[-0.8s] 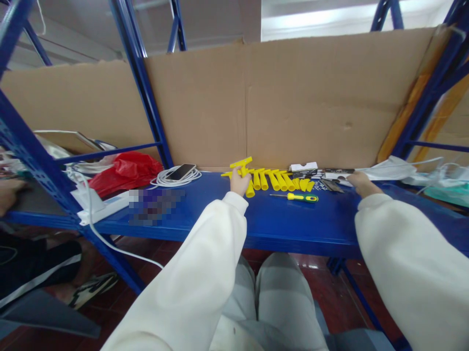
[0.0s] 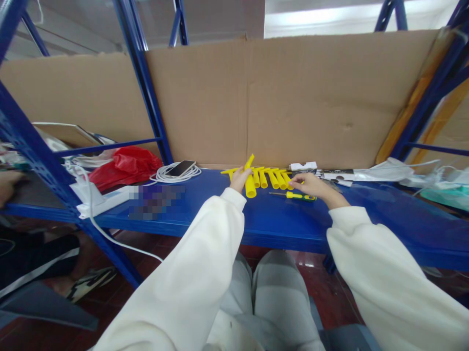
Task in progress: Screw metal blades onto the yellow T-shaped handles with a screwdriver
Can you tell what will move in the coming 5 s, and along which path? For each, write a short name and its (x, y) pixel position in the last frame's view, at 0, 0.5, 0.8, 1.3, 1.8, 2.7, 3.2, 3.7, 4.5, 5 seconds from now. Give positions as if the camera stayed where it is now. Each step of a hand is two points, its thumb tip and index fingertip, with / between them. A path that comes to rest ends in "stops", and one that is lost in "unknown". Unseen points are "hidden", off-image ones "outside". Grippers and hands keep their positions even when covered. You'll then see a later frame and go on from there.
yellow T-shaped handle: (249, 179) (250, 186) (251, 191) (253, 193) (253, 193) (253, 193) (258, 199) (267, 196) (264, 200) (264, 201)
green and yellow screwdriver: (295, 196) (295, 196) (295, 187) stops
right hand: (287, 184)/(292, 189) (290, 199)/(291, 198) (290, 190)/(289, 189) (288, 190)/(288, 190) (290, 190)/(288, 187) (290, 190)/(289, 187) (292, 187)/(292, 185) (295, 188)/(293, 181) stops

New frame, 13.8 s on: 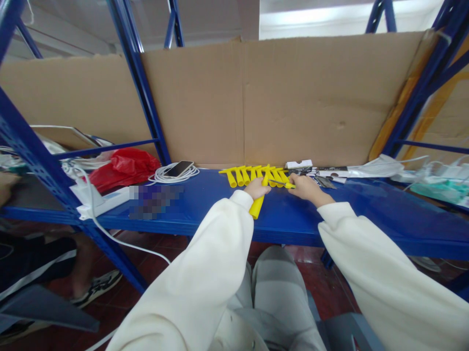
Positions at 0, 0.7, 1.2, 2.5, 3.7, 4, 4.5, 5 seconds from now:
yellow T-shaped handle: (259, 199) (260, 198) (260, 200) (263, 200) (262, 199) (268, 198) (309, 190) (305, 190)
left hand: (267, 191)/(269, 190) (268, 191)/(270, 190) (269, 191)/(273, 189) (272, 193)/(274, 190) (271, 192)/(272, 189) (280, 190)/(280, 187) (317, 183)/(317, 181) (312, 180)/(310, 178)
right hand: (290, 188)/(289, 183) (289, 189)/(289, 185) (282, 193)/(281, 190) (281, 183)/(278, 184) (319, 186)/(317, 186) (320, 182)/(319, 181) (321, 181)/(319, 179) (315, 183)/(312, 184)

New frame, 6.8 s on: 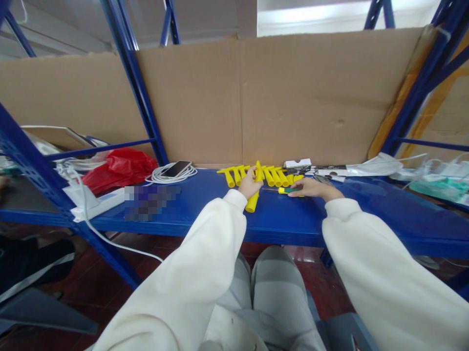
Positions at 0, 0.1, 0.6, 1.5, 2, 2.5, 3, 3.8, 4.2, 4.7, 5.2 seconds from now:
green and yellow screwdriver: (287, 191) (287, 191) (290, 183) (291, 177) stops
right hand: (286, 195)/(290, 193) (287, 196)/(289, 193) (294, 187)/(292, 182) (290, 182)/(293, 179) (291, 182)/(292, 178) (289, 182)/(292, 178) (291, 182)/(290, 180) stops

